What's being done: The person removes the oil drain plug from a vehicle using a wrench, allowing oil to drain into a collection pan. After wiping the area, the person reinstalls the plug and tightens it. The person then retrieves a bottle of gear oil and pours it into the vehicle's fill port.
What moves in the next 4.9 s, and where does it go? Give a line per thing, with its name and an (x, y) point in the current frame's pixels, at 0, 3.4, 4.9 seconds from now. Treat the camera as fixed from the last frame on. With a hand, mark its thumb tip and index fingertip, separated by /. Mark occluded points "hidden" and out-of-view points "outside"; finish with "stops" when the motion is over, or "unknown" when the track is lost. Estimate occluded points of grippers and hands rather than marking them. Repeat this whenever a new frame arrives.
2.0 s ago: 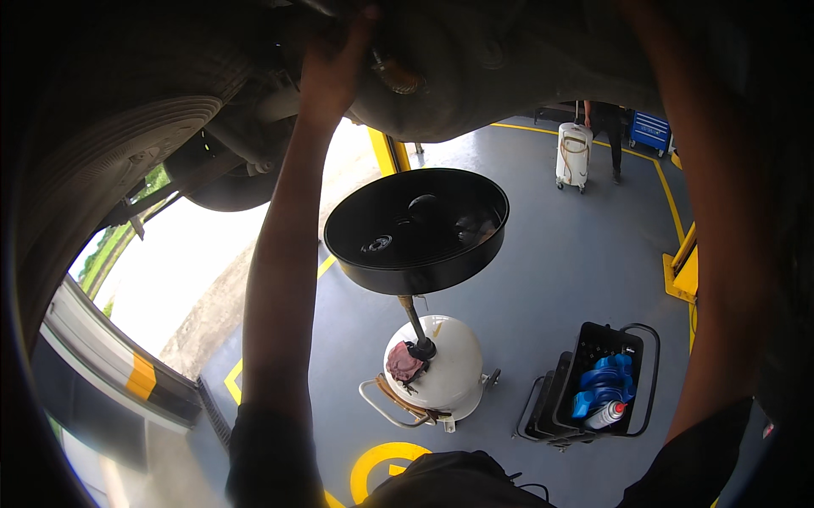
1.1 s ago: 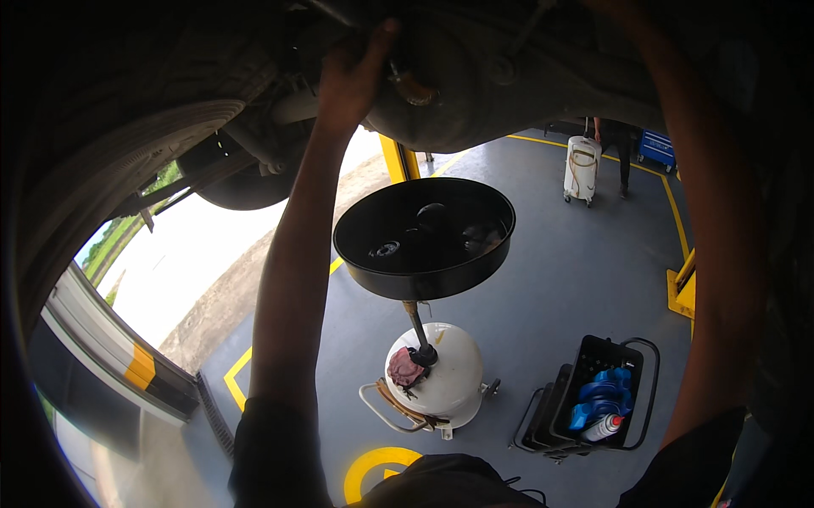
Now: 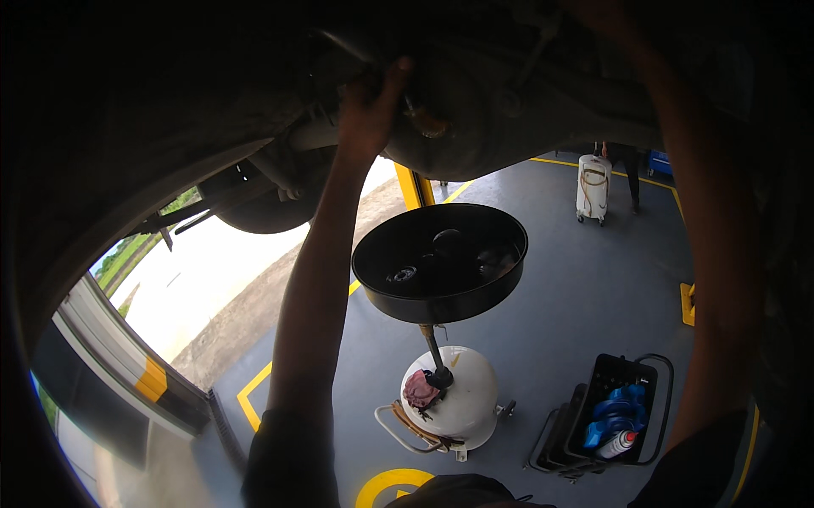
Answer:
clear oil filler hose: (366, 57) (354, 68) (366, 55)
left hand: (404, 63)/(397, 75) (389, 76)/(384, 80) (410, 62)/(403, 76)

